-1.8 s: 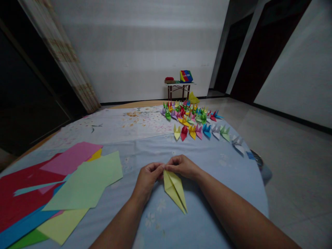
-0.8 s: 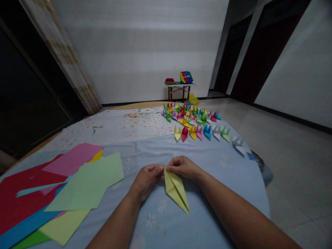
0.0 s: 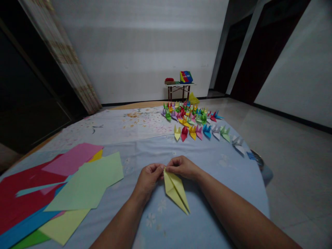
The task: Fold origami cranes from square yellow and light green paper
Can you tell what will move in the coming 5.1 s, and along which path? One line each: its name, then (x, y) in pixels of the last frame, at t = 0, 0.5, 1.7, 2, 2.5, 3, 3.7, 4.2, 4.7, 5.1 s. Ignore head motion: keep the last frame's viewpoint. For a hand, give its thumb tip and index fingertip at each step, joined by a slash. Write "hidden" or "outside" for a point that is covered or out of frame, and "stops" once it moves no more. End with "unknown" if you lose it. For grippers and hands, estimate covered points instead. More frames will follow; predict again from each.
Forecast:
partly folded pale yellow paper crane: (175, 187) (174, 186) (174, 187) (174, 188) (174, 188) (172, 171) (167, 170) (165, 168) (163, 171) (158, 174)
left hand: (166, 166)/(167, 169) (165, 165)/(168, 169) (166, 167)/(166, 171) (166, 167)/(166, 171) (164, 165)/(165, 169) (164, 162)/(164, 160) (163, 163)/(161, 159) (166, 166)/(165, 159) (161, 164)/(166, 163) (158, 163)/(165, 163)
right hand: (165, 170)/(168, 172) (166, 168)/(168, 170) (165, 170)/(168, 172) (165, 170)/(167, 172) (166, 170)/(167, 172) (173, 153)/(172, 155) (168, 161)/(167, 159) (171, 156)/(169, 150) (169, 160)/(166, 155) (168, 164)/(168, 162)

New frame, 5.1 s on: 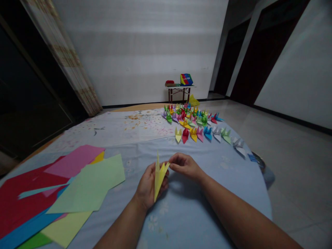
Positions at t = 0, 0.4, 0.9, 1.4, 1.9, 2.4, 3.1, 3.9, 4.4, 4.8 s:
partly folded pale yellow paper crane: (160, 176) (165, 167) (164, 174) (163, 170) (161, 166) (160, 166) (165, 174) stops
left hand: (160, 165)/(167, 165) (164, 167)/(159, 159) (164, 172)/(163, 165) (164, 176)/(163, 164) (158, 171)/(158, 166) (155, 168)/(157, 165) (163, 183)/(167, 179) (163, 179)/(165, 181) (163, 177)/(163, 180) (162, 177)/(162, 178)
right hand: (170, 166)/(170, 163) (174, 170)/(170, 163) (170, 183)/(167, 176) (172, 169)/(167, 158) (176, 162)/(170, 153) (176, 159)/(171, 153) (170, 183)/(166, 179) (169, 178)/(169, 178) (168, 176)/(170, 175) (168, 176)/(170, 175)

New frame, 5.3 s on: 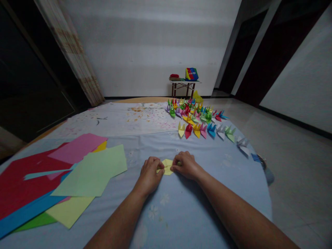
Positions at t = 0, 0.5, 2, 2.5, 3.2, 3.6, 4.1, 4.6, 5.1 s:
left hand: (162, 171)/(164, 169) (159, 165)/(160, 162) (165, 170)/(169, 168) (168, 169)/(169, 169) (167, 167)/(168, 170) (165, 166)/(165, 169) (165, 166)/(164, 166) (163, 166)/(163, 164) (162, 166)/(164, 162)
right hand: (172, 169)/(174, 166) (173, 168)/(173, 167) (179, 171)/(167, 161) (174, 173)/(169, 167) (172, 167)/(172, 168) (172, 165)/(174, 167) (170, 165)/(173, 164) (173, 165)/(176, 164) (180, 163)/(181, 163)

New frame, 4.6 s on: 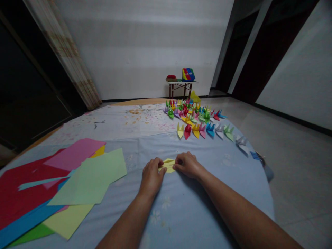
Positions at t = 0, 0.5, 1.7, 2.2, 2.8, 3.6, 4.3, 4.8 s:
left hand: (164, 169)/(164, 166) (163, 169)/(164, 164) (164, 170)/(168, 162) (163, 161)/(165, 163) (164, 162)/(155, 156) (169, 175)/(172, 172) (170, 173)/(171, 173) (169, 172)/(170, 172)
right hand: (174, 167)/(176, 166) (181, 165)/(181, 165) (173, 171)/(172, 161) (176, 165)/(175, 163) (171, 173)/(168, 169) (177, 173)/(175, 172) (177, 173)/(175, 171) (176, 169)/(177, 170)

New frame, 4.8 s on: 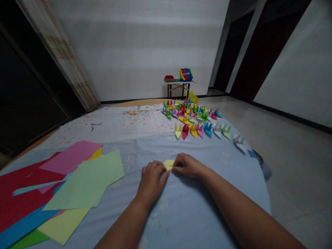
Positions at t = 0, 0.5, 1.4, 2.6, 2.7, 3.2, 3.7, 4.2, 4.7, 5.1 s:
left hand: (167, 173)/(167, 173) (167, 170)/(166, 171) (162, 172)/(165, 169) (171, 173)/(173, 174) (175, 176)/(176, 179) (166, 171)/(169, 169) (168, 174)/(168, 173) (166, 171)/(167, 172) (165, 169)/(164, 171) (165, 169)/(164, 171)
right hand: (174, 169)/(174, 170) (173, 170)/(175, 171) (178, 167)/(179, 166) (173, 167)/(168, 161) (173, 169)/(166, 161) (170, 174)/(165, 166) (171, 173)/(170, 170) (172, 168)/(172, 169) stops

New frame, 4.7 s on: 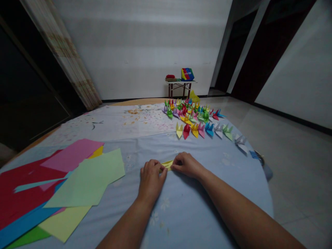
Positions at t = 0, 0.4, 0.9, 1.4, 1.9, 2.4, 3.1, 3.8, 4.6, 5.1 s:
partly folded pale yellow paper crane: (168, 165) (168, 166) (166, 166) (168, 166) (170, 165) (168, 166) (164, 157) (161, 157) (164, 160) (164, 160)
left hand: (166, 169)/(166, 170) (166, 169)/(165, 171) (165, 169)/(162, 168) (163, 170)/(162, 164) (163, 170)/(165, 165) (164, 170)/(165, 162) (167, 162)/(166, 156) (165, 162)/(164, 155) (168, 164)/(167, 157) (169, 165)/(168, 156)
right hand: (172, 167)/(174, 168) (172, 166)/(174, 168) (170, 167)/(173, 167) (173, 167)/(177, 164) (178, 166)/(178, 164) (169, 173)/(166, 161) (169, 162)/(170, 154) (169, 164)/(166, 159) (170, 159)/(168, 157) (171, 159)/(169, 157)

